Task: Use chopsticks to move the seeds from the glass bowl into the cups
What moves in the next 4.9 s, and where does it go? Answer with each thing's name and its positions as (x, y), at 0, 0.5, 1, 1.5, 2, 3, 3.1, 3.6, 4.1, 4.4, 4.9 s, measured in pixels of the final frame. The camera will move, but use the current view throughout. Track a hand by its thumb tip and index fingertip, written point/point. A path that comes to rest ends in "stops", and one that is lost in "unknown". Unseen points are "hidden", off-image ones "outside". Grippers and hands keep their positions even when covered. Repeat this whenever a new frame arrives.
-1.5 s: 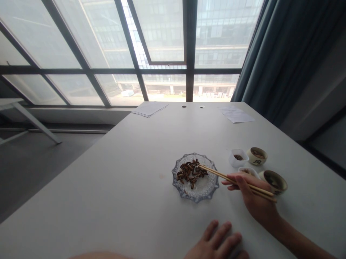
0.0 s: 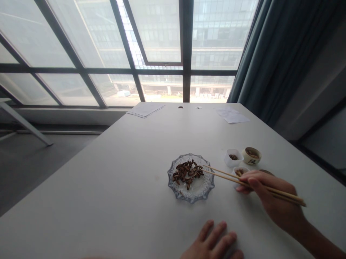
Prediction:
pair of wooden chopsticks: (252, 186) (233, 187) (236, 187) (283, 165) (249, 182) (247, 187) (263, 183) (272, 172) (236, 181) (236, 181) (278, 166)
right hand: (248, 178)/(243, 181) (230, 182)/(223, 186) (234, 179)/(226, 188) (274, 151)/(266, 157) (244, 173)/(236, 181) (243, 179)/(234, 187) (256, 172)/(246, 178) (263, 162)/(254, 166) (229, 174)/(224, 184) (231, 173)/(225, 181) (267, 159)/(265, 165)

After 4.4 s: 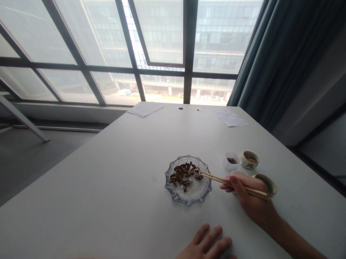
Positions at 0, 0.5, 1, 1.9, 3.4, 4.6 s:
pair of wooden chopsticks: (234, 185) (276, 172) (235, 186) (283, 175) (285, 176) (233, 196)
right hand: (228, 177)/(222, 184) (265, 164)/(263, 170) (227, 183)/(223, 190) (271, 167)/(266, 173) (272, 161)/(263, 167) (224, 191)/(231, 207)

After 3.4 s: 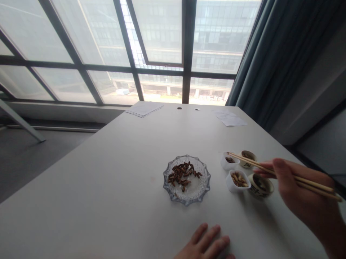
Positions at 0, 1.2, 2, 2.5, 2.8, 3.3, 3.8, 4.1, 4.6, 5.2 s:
pair of wooden chopsticks: (281, 175) (231, 196) (265, 177) (230, 184) (228, 183) (231, 190) (261, 186) (278, 169) (226, 188) (275, 171)
brown seed: hidden hidden hidden hidden hidden (198, 173) (210, 158) hidden hidden hidden
right hand: (269, 161)/(260, 166) (222, 191)/(228, 206) (254, 167)/(247, 171) (225, 177)/(222, 187) (224, 177)/(220, 188) (224, 184)/(222, 197) (253, 174)/(247, 186) (270, 157)/(264, 166) (222, 184)/(217, 195) (263, 158)/(256, 162)

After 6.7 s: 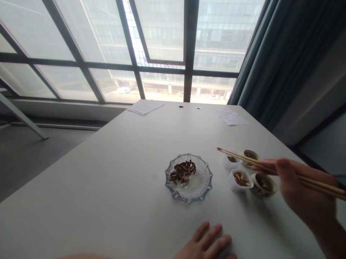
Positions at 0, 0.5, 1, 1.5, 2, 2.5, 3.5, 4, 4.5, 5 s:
pair of wooden chopsticks: (280, 173) (246, 186) (233, 189) (228, 199) (289, 168) (235, 190) (285, 169) (233, 185) (225, 187) (227, 183)
right hand: (269, 160)/(261, 163) (239, 180)/(233, 182) (229, 182)/(224, 188) (222, 190)/(221, 209) (279, 152)/(273, 158) (229, 186)/(223, 194) (272, 158)/(266, 160) (228, 183)/(223, 188) (225, 179)/(218, 187) (224, 177)/(221, 185)

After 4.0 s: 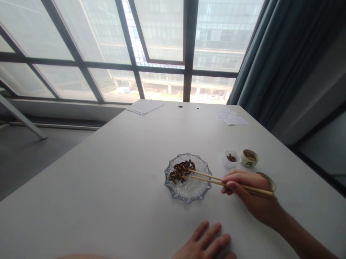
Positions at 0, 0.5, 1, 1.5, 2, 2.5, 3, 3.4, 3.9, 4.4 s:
pair of wooden chopsticks: (232, 184) (224, 186) (226, 182) (236, 178) (225, 184) (262, 173) (279, 166) (225, 180) (237, 178) (272, 166)
right hand: (227, 182)/(223, 187) (224, 179)/(217, 186) (223, 176)/(220, 185) (236, 168)/(230, 177) (226, 175)/(222, 186) (263, 161)/(252, 170) (268, 153)/(261, 158) (223, 176)/(218, 184) (237, 168)/(229, 174) (262, 153)/(256, 158)

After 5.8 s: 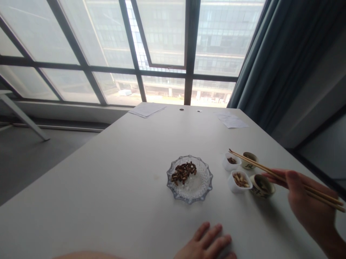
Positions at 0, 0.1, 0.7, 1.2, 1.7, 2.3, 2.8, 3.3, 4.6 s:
pair of wooden chopsticks: (283, 180) (282, 178) (235, 183) (230, 187) (282, 180) (233, 186) (230, 189) (283, 186) (281, 180)
right hand: (278, 170)/(273, 169) (280, 171)/(272, 171) (232, 179)/(227, 181) (226, 182)/(220, 185) (277, 169)/(270, 169) (229, 183)/(223, 187) (228, 187)/(221, 188) (278, 176)/(268, 174) (276, 170)/(269, 171)

